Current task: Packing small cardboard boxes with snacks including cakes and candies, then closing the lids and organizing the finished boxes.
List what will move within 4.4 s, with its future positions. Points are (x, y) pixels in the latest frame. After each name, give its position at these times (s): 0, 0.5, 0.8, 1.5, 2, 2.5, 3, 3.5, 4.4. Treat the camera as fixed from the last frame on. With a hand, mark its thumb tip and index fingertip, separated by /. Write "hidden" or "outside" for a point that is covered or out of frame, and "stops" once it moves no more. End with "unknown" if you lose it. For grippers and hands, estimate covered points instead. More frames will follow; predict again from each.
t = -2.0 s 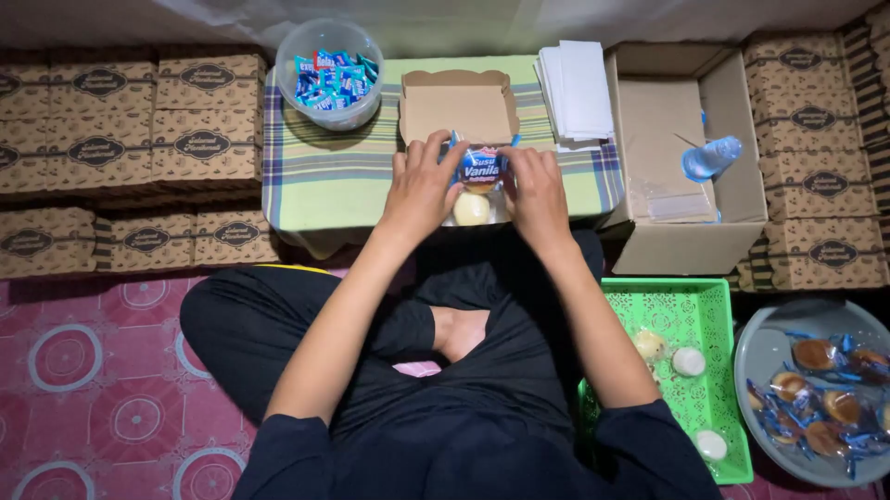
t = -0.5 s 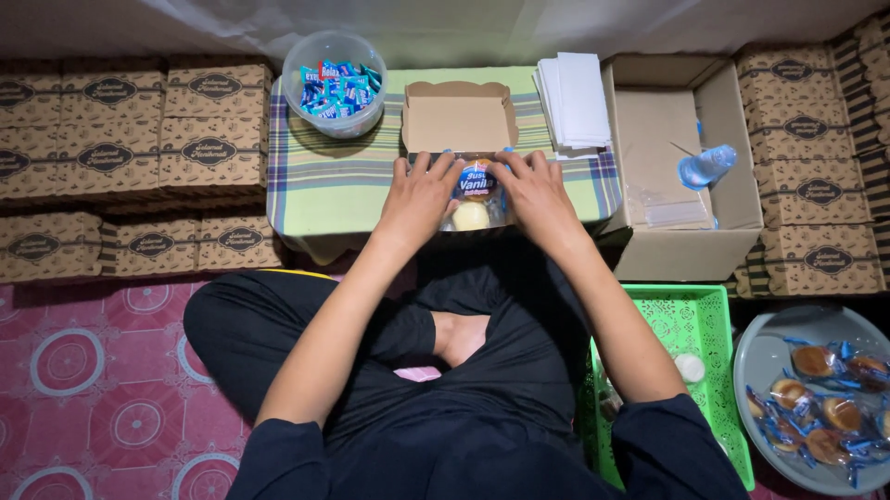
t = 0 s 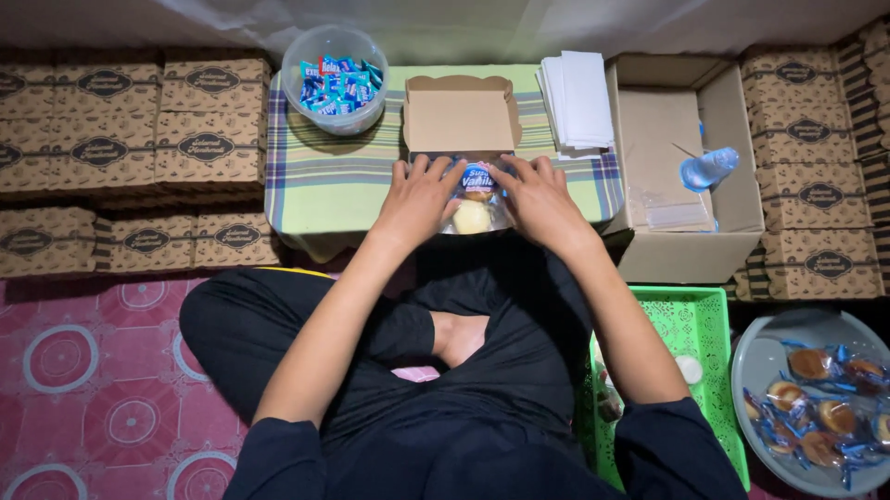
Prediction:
patterned cardboard box filled with snacks: (462, 161) (462, 161) (462, 161) (462, 161) (462, 161) (454, 159) (455, 156) (459, 147) (463, 182)
left hand: (455, 199)/(462, 162) (456, 199)/(467, 167) (456, 200)/(463, 170) (447, 194)/(456, 176) (446, 189)/(458, 173) (417, 195)/(400, 165) (409, 145)/(391, 129) (415, 114)/(388, 93) (428, 225)/(424, 185)
right hand: (506, 200)/(492, 175) (507, 208)/(500, 181) (504, 203)/(494, 174) (497, 198)/(494, 175) (499, 203)/(493, 177) (496, 199)/(510, 169) (513, 159)/(522, 133) (515, 119)/(535, 91) (503, 223)/(508, 185)

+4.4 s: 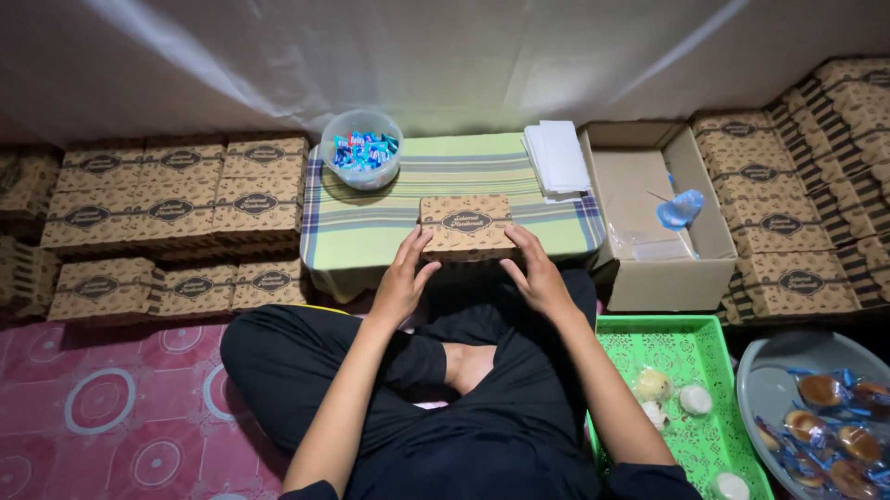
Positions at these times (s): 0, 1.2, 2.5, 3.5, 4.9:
patterned cardboard box filled with snacks: (466, 226) (468, 227) (465, 228) (461, 230) (312, 249)
left hand: (438, 264)/(432, 231) (436, 267)/(433, 235) (428, 265)/(427, 238) (441, 254)/(438, 245) (300, 277)/(284, 274)
right hand: (503, 260)/(504, 227) (501, 266)/(507, 232) (500, 264)/(503, 235) (499, 255)/(497, 239) (399, 272)/(399, 255)

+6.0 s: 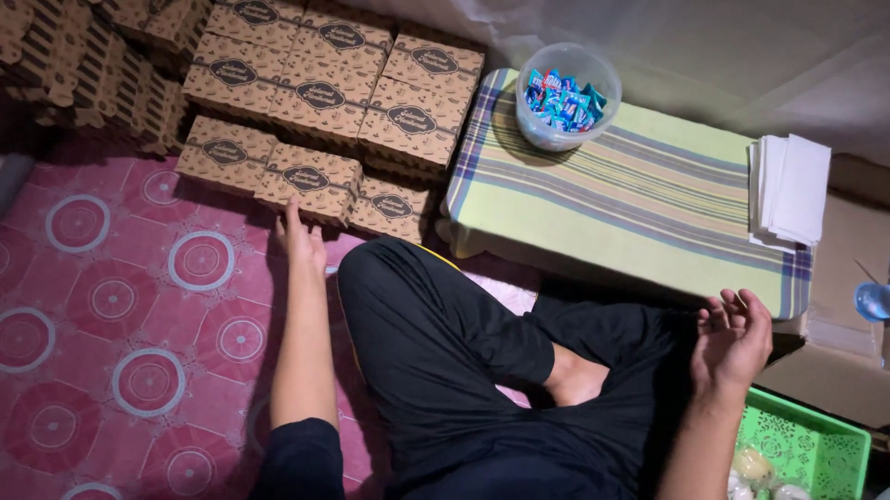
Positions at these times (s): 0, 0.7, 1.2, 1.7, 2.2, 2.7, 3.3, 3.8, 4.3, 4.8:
empty patterned cardboard box: hidden hidden hidden hidden hidden hidden outside outside outside (723, 218)
left hand: (294, 198)/(279, 218) (284, 196)/(280, 214) (301, 188)/(263, 196) (584, 227)/(591, 205) (610, 234)/(606, 201) (606, 236)/(605, 204) (607, 233)/(607, 200) (604, 236)/(600, 200) stops
right hand: (755, 304)/(747, 292) (745, 306)/(738, 295) (742, 309)/(744, 303) (701, 235)/(711, 221) (671, 227)/(677, 214) (797, 265)/(800, 254) outside outside outside (666, 253)/(683, 230)

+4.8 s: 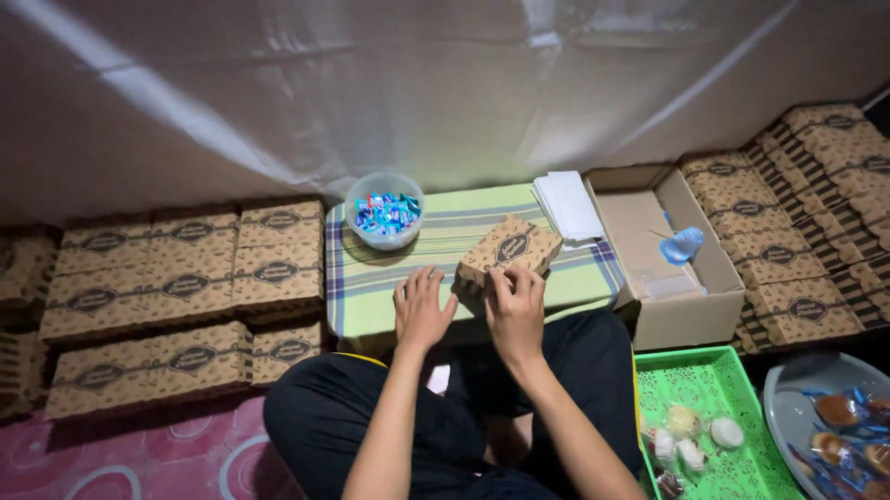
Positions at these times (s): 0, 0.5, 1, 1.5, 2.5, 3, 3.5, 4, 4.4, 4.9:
empty patterned cardboard box: (510, 251) (496, 265) (483, 272) (497, 272) (498, 274) (496, 267) (494, 260) (495, 249) stops
left hand: (454, 296)/(441, 275) (442, 311)/(426, 263) (458, 293)/(439, 268) (457, 258)/(436, 245) (472, 281)/(461, 262) (464, 265)/(462, 251) (464, 260)/(460, 249) (463, 267)/(462, 248) (443, 308)/(437, 281) (447, 315)/(440, 293)
right hand: (492, 292)/(490, 272) (477, 285)/(470, 263) (471, 226)/(460, 201) (520, 229)/(558, 192) (522, 266)/(519, 255) (530, 258)/(526, 251) (524, 251)/(521, 242) (550, 256)/(547, 244) (692, 248)/(713, 229) (665, 257)/(688, 241)

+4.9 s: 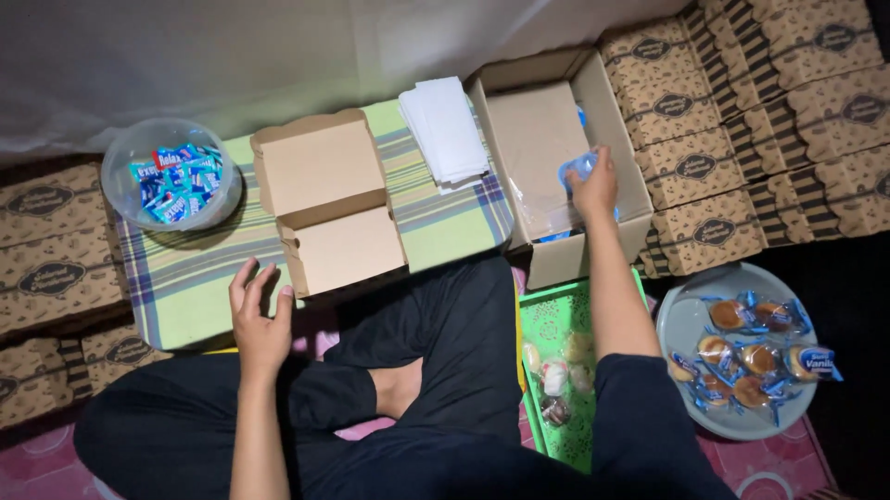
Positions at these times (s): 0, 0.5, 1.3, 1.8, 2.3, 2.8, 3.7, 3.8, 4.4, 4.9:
water cup with blue lid: (580, 171) (552, 193) (322, 283) (287, 303) (295, 311) (284, 321) (354, 230) (391, 210) (410, 214) (410, 214)
thin wrapped straw: hidden hidden (576, 158) (559, 156) (496, 193) (365, 272) (432, 198) (463, 188) (490, 212) hidden
left hand: (289, 290)/(274, 266) (309, 303)/(306, 295) (371, 287)/(353, 271) (334, 304)/(317, 287) (351, 314)/(313, 294) (349, 332)/(317, 303) (285, 281)/(278, 265) (287, 278)/(282, 263) (287, 271)/(281, 253) (280, 281)/(274, 262)
right hand: (569, 174)/(593, 153) (575, 195)/(554, 201) (580, 164)/(586, 149) (570, 160)/(574, 159) (459, 233)/(457, 248) (332, 332)/(374, 301) (385, 217)/(430, 217) (414, 211)/(457, 211) (480, 217)/(489, 223) (471, 183)/(475, 180)

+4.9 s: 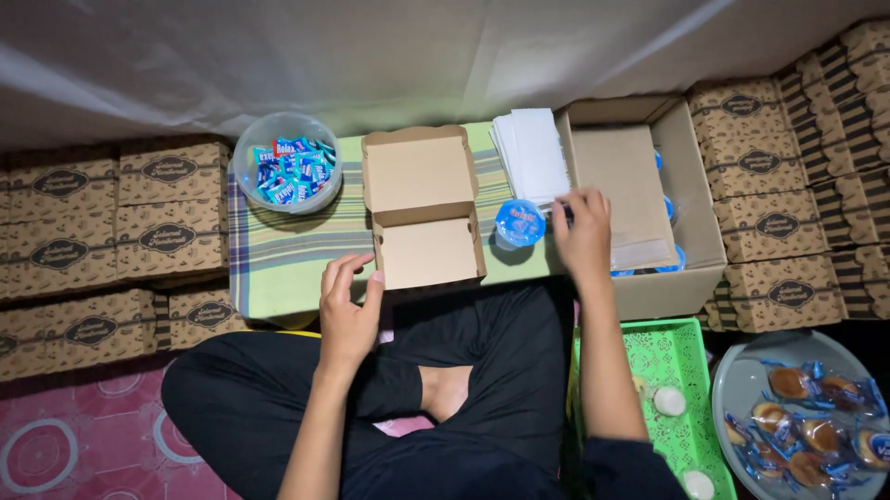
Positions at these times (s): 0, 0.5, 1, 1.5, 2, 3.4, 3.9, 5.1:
white paper napkin: (537, 154) (537, 154) (539, 152) (558, 151) (436, 219) (419, 250) (421, 245) (419, 237)
left hand: (377, 274)/(374, 256) (362, 287)/(361, 268) (360, 288)/(358, 270) (374, 277)/(374, 257) (415, 226)/(427, 215) (378, 253)/(367, 245) (406, 290)/(385, 299) (472, 297)/(444, 261)
right hand: (553, 206)/(557, 203) (536, 191)/(542, 187) (524, 191)/(545, 181) (576, 155)/(577, 157) (482, 255)/(490, 250) (444, 246)/(453, 228) (436, 218)/(432, 212) (428, 216)/(413, 204)

